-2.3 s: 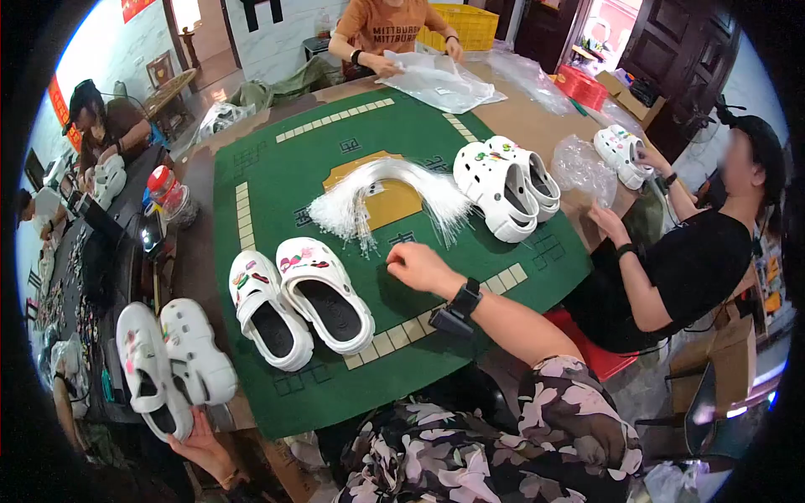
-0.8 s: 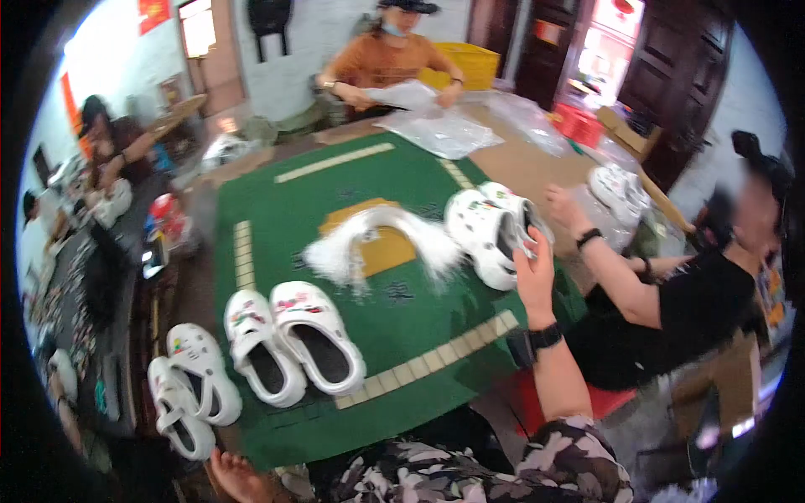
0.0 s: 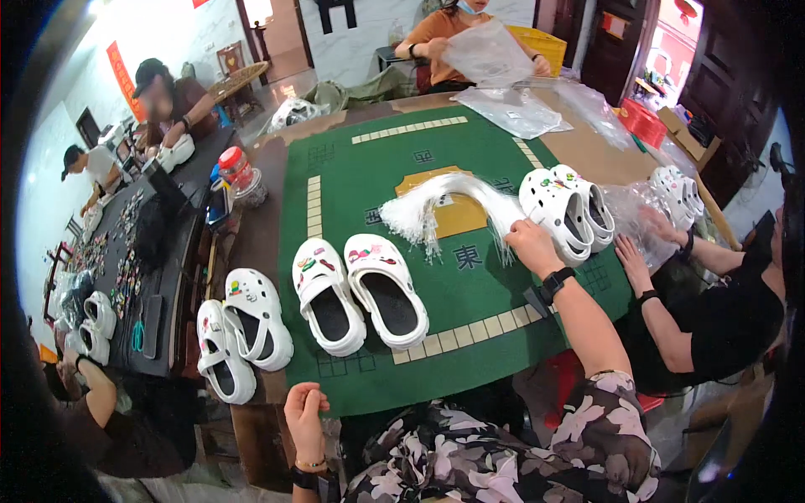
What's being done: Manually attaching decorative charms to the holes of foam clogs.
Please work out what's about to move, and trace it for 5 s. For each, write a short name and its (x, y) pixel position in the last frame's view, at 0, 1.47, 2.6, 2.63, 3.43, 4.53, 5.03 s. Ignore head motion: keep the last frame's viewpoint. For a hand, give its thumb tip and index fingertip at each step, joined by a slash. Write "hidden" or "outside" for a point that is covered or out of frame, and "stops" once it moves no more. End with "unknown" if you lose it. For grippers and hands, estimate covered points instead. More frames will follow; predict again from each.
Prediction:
white clog with green and red charms (left shoe): (327, 297) (337, 282) (333, 290) (333, 292) (336, 317) (343, 319) (347, 323)
white clog with pink charms (right shoe): (385, 289) (385, 289) (391, 292) (392, 293) (394, 307) stops
clear plastic bag: (488, 55) (361, 160) (608, 177) (608, 177) (608, 177) hidden hidden
left hand: (314, 390)/(316, 387) (372, 316)/(354, 292) (367, 297)/(349, 275) (366, 297)/(348, 274) (387, 334)/(361, 298) (406, 335)/(389, 316) (455, 312)/(454, 285)
right hand: (515, 244)/(512, 243) (382, 217)/(387, 201) (412, 280)/(412, 254) (407, 283)/(407, 258) (487, 205)/(490, 195) (504, 199)/(505, 202) (489, 255)/(492, 258)

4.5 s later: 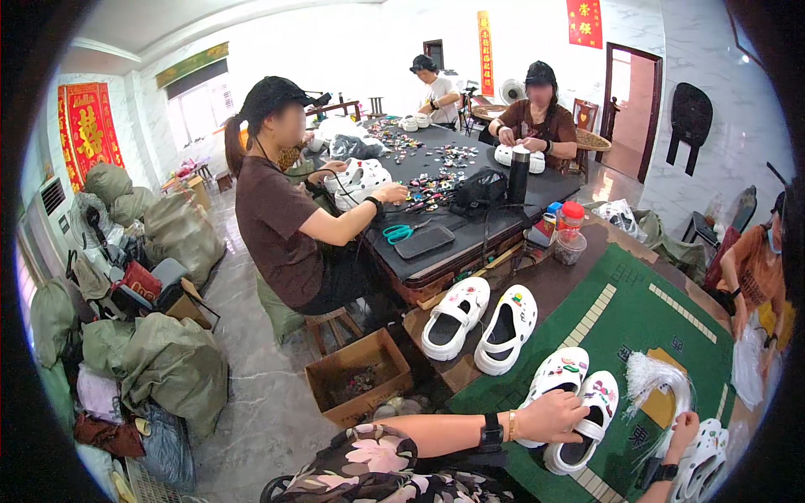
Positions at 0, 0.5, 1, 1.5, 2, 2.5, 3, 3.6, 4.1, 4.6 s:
thin white plastic tag tie: hidden (638, 441) (628, 438) (618, 461) (535, 427) (536, 457) (503, 488) (522, 482) (552, 423) (560, 413)
left hand: (572, 436)/(580, 416) (613, 451)/(632, 435) (608, 451)/(610, 447) (598, 467)/(597, 464) (552, 452)/(554, 453) (524, 426)/(522, 440) (493, 472)/(480, 477) (520, 452)/(507, 458) (529, 396)/(522, 398) (541, 368)/(533, 375)
right hand: (683, 416)/(681, 419) (648, 441)/(647, 445) (638, 441)/(638, 435) (649, 404)/(652, 390) (552, 480)/(553, 468) (566, 485)/(575, 480) outside (538, 502)/(544, 499) (573, 457)/(577, 451) (614, 427)/(610, 430)

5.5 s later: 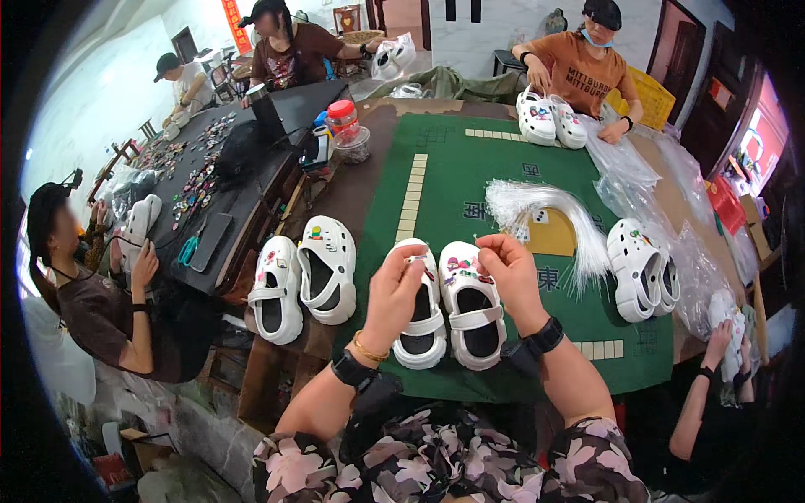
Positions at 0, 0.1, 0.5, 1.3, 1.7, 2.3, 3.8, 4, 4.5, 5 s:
white clog with green and red charms (left shoe): (420, 308) (420, 308) (420, 308) (420, 308) (420, 308) (420, 308) (444, 294) (607, 224) (692, 239) (678, 255)
white clog with pink charms (right shoe): (472, 306) (472, 306) (472, 306) (472, 306) (472, 306) (472, 306) (495, 280) (641, 222) (702, 234) (695, 252)
white clog with pink flower charms (left shoe): (277, 289) (277, 289) (277, 289) (277, 289) (277, 289) (277, 289) (299, 282) (302, 304) (404, 293) (397, 295)
white clog with yellow and green charms (right shoe): (327, 269) (327, 269) (327, 269) (327, 269) (327, 269) (327, 269) (344, 262) (343, 267) (463, 278) (460, 291)
left hand: (419, 261)/(427, 256) (427, 266)/(432, 262) (439, 269)/(437, 266) (442, 279)/(441, 278) (442, 281)/(442, 279) (443, 282)/(443, 281) (318, 301)/(308, 290) (306, 273)/(295, 274) (444, 312)/(433, 296) (397, 325)/(395, 296)
right hand: (483, 251)/(478, 247) (475, 255)/(468, 253) (455, 266)/(453, 266) (460, 267)/(456, 266) (459, 270)/(456, 267) (456, 272)/(453, 269) (495, 293)/(494, 284) (677, 216)/(673, 200) (704, 262)/(708, 243) (611, 267)/(610, 244)

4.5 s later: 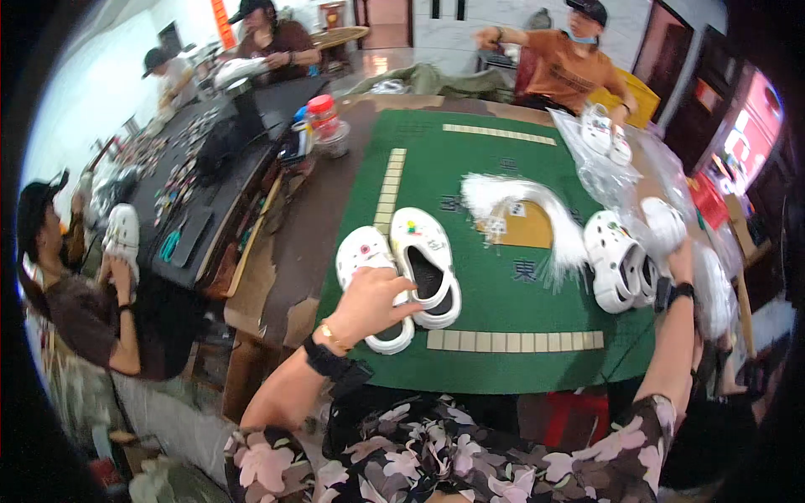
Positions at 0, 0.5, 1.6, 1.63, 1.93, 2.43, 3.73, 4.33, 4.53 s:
white clog with green and red charms (left shoe): (662, 226) (647, 242) stops
white clog with pink charms (right shoe): (672, 221) (664, 239) stops
white clog with yellow and green charms (right shoe): (426, 267) (425, 283) stops
thin white plastic tag tie: hidden hidden (553, 233) (551, 230) (588, 199) (457, 303) (395, 336) (392, 325) (393, 355)
left hand: (412, 301)/(400, 286) (366, 315)/(363, 287) (356, 318)/(350, 296) (355, 319)/(350, 297) (382, 305)/(381, 284) (431, 293)/(444, 285) (362, 317)/(367, 329) (358, 291)/(348, 294) (358, 275)/(358, 277)
right hand: (674, 248)/(678, 230) (575, 254)/(574, 232) (557, 222)/(559, 225) (555, 220)/(556, 224) (603, 184)/(596, 185) (470, 316)/(470, 313) (434, 358)/(438, 359) (434, 345)/(436, 343) (433, 369)/(435, 366)

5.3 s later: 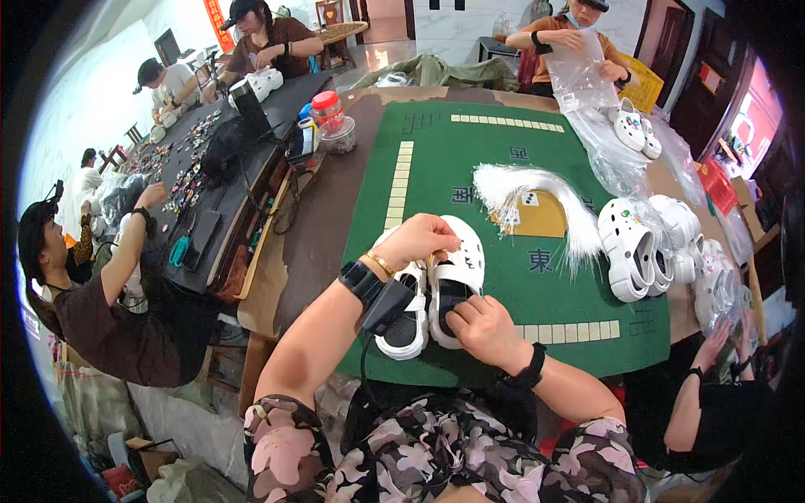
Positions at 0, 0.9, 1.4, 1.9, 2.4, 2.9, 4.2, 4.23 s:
thin white plastic tag tie: (447, 274) (433, 241) (427, 253) (423, 252) (420, 252) (422, 254) (434, 263) (435, 261)
left hand: (461, 244)/(455, 248) (420, 246)/(422, 239) (416, 247)/(422, 240) (402, 243)/(416, 233) (401, 247)/(416, 241) (406, 251)/(418, 241) (432, 267)/(431, 257) (426, 268)/(425, 259)
right hand: (458, 327)/(459, 326) (445, 250)/(442, 244) (438, 262)/(437, 255) (439, 258)/(437, 253) (431, 256)/(431, 253) (431, 257)/(432, 252) (443, 266)/(441, 264) (441, 267)/(439, 264)

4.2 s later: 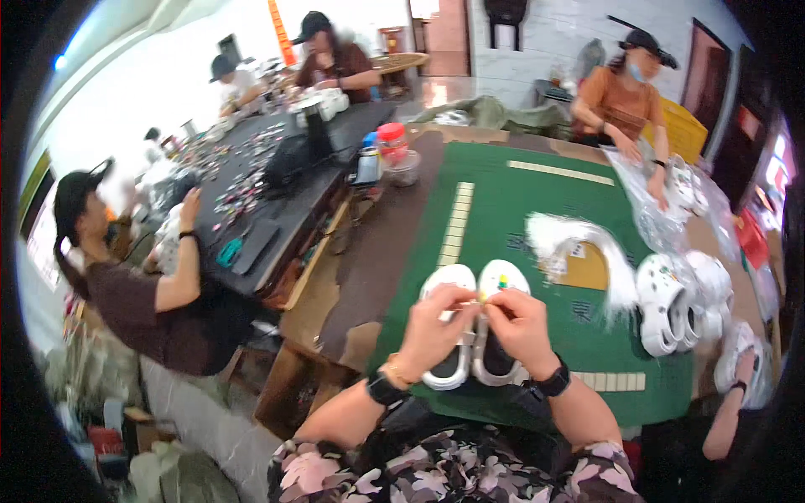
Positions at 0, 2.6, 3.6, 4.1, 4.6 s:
white clog with pink flower charms (left shoe): (448, 327) (443, 323) (676, 233) (667, 241) (651, 239)
white clog with yellow and green charms (right shoe): (499, 323) (499, 312) (697, 232) (690, 237) (678, 229)
right hand: (487, 308)/(485, 305) (454, 340)/(466, 325) (680, 234)/(691, 227) (676, 241)/(679, 232) (648, 242)/(646, 234)

